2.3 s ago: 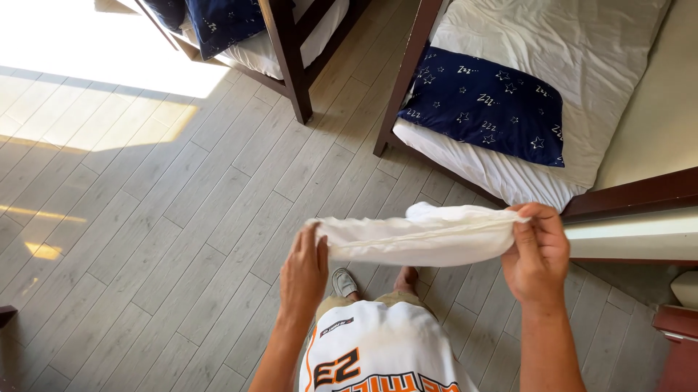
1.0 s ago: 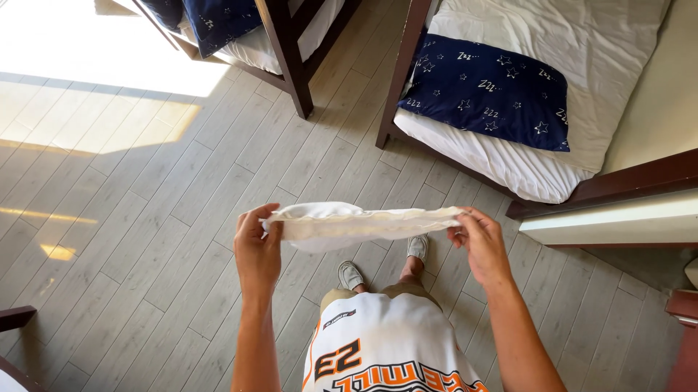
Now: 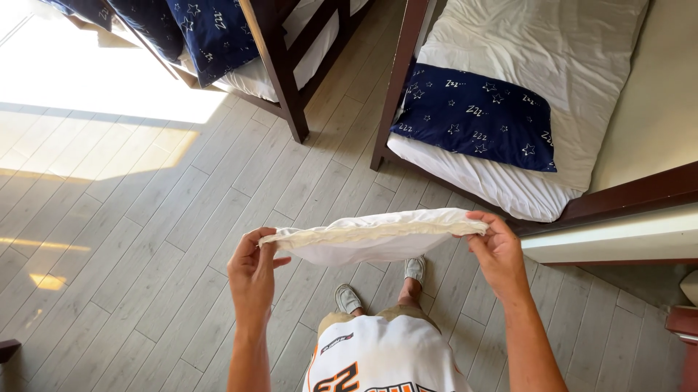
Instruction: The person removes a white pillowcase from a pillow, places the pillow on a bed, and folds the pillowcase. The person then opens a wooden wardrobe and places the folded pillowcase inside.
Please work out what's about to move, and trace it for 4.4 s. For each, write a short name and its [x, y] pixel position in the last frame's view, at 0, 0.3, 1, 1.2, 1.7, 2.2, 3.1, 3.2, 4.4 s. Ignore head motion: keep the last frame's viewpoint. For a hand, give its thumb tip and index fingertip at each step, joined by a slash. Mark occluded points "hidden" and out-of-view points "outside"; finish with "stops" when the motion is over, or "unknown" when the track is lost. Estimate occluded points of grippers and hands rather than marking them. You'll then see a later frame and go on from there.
white pillowcase: [371, 235] [373, 234] [372, 314] [364, 310] [440, 261] [432, 252] [339, 259] [339, 258] [386, 254]
left hand: [277, 242]/[275, 227] [273, 251]/[267, 236] [374, 288]/[372, 279] [383, 284]/[372, 278] [359, 309]/[351, 302] [273, 274]/[267, 267] [125, 261]/[118, 253] [119, 256]/[113, 247] unknown
right hand: [469, 238]/[468, 217] [483, 233]/[478, 223] [408, 321]/[402, 256] [384, 289]/[385, 277] [539, 221]/[534, 209] [580, 196]/[574, 190] [525, 221]/[524, 210] [531, 211]/[527, 199] outside

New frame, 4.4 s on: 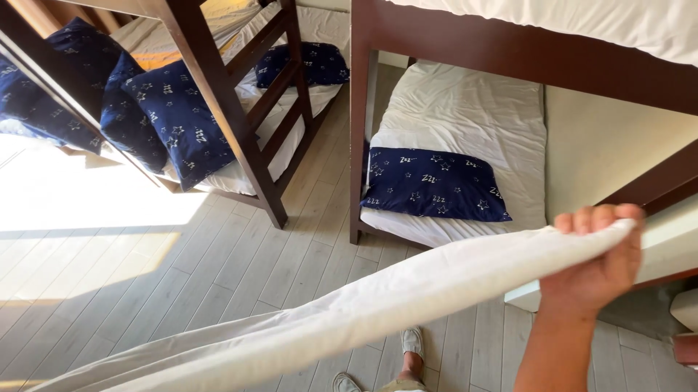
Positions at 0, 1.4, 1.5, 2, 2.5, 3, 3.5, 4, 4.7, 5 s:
white pillowcase: [360, 313] [352, 329] [350, 319] [340, 278] [338, 310] [375, 287] [344, 313] [317, 295] [280, 305] [293, 306]
right hand: [615, 228]/[622, 211] [367, 267]/[380, 257] [375, 300]/[377, 294] [366, 339]/[370, 306] [421, 270]/[435, 262] [372, 273]/[382, 261] [406, 296]/[403, 289] [415, 279]/[408, 259] [367, 291]/[360, 296] [361, 271]/[349, 276]

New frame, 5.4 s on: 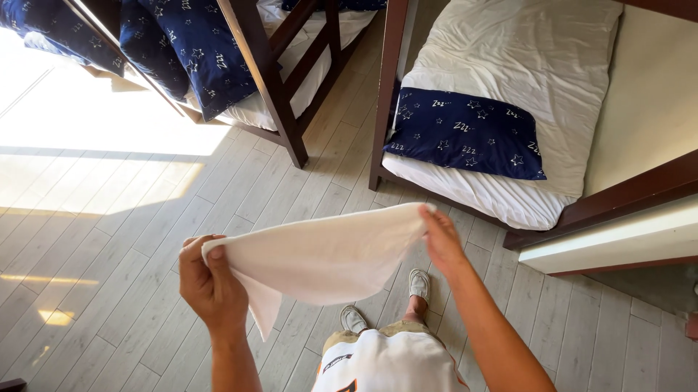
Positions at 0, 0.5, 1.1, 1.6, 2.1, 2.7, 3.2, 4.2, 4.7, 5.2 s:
white pillowcase: [322, 258] [358, 224] [320, 247] [328, 244] [348, 301] [358, 282] [342, 270] [329, 264] [353, 226] [367, 242]
left hand: [214, 245]/[224, 243] [211, 246]/[226, 241] [171, 265]/[182, 263] [157, 292]/[173, 282] [195, 347]/[182, 350] [313, 192]/[335, 188] [291, 194]/[323, 203] [262, 184]/[297, 195] [309, 183]/[316, 180] [315, 189]/[301, 172]
right hand: [420, 211]/[415, 208] [518, 179]/[493, 181] [441, 209]/[450, 204] [496, 172]/[476, 178] [598, 227]/[561, 217] [386, 194]/[366, 193] [401, 218]/[377, 184] [391, 217]/[400, 203] [372, 274]/[385, 251] [408, 223]/[427, 219]

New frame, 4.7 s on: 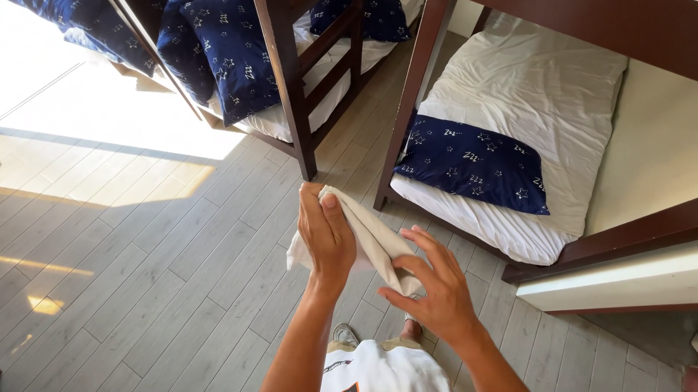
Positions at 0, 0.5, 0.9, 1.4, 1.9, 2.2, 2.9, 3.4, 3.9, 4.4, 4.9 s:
white pillowcase: [365, 242] [378, 258] [396, 274] [354, 274] [332, 267] [353, 256] [420, 292] [540, 289] [663, 391] outside outside
left hand: [328, 197]/[333, 195] [330, 203]/[317, 187] [414, 237]/[395, 225] [363, 215]/[348, 217] [299, 200]/[299, 214] [303, 223]/[292, 223] [365, 263]/[375, 270] [547, 305]/[556, 284] outside/[640, 387] outside outside
right hand: [380, 290]/[394, 268] [418, 241]/[437, 238] [404, 246]/[419, 206] [400, 295]/[401, 296] [404, 285]/[391, 276] [413, 268]/[411, 257] [479, 285]/[476, 276] [521, 314]/[531, 297] outside outside outside

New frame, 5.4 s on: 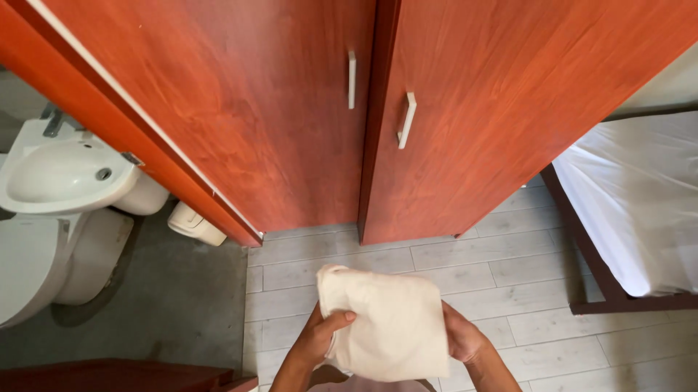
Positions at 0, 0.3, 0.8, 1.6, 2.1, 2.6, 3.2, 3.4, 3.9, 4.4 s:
white pillowcase: [384, 321] [384, 278] [435, 244] [402, 230] [359, 233] [349, 238] [335, 206] [318, 169] [328, 90] [332, 106]
wooden wardrobe door: [256, 109] [256, 109] [256, 109] [217, 95] [69, 185] [78, 216] stops
left hand: [346, 317]/[353, 293] [342, 254]/[348, 254] [360, 118]/[350, 111] [327, 186]/[308, 172] [221, 280]/[174, 282] [243, 362]/[213, 357] [311, 207]/[320, 197] [295, 168]/[308, 164] [312, 58]/[320, 65] [328, 89]/[324, 94]
right hand: [449, 319]/[418, 297] [426, 279]/[417, 277] [462, 252]/[456, 252] [432, 231]/[424, 234] [391, 229]/[382, 232] [378, 234]/[370, 232] [362, 230]/[357, 221] [366, 235]/[366, 217] [392, 239]/[389, 225] [395, 237]/[391, 226]

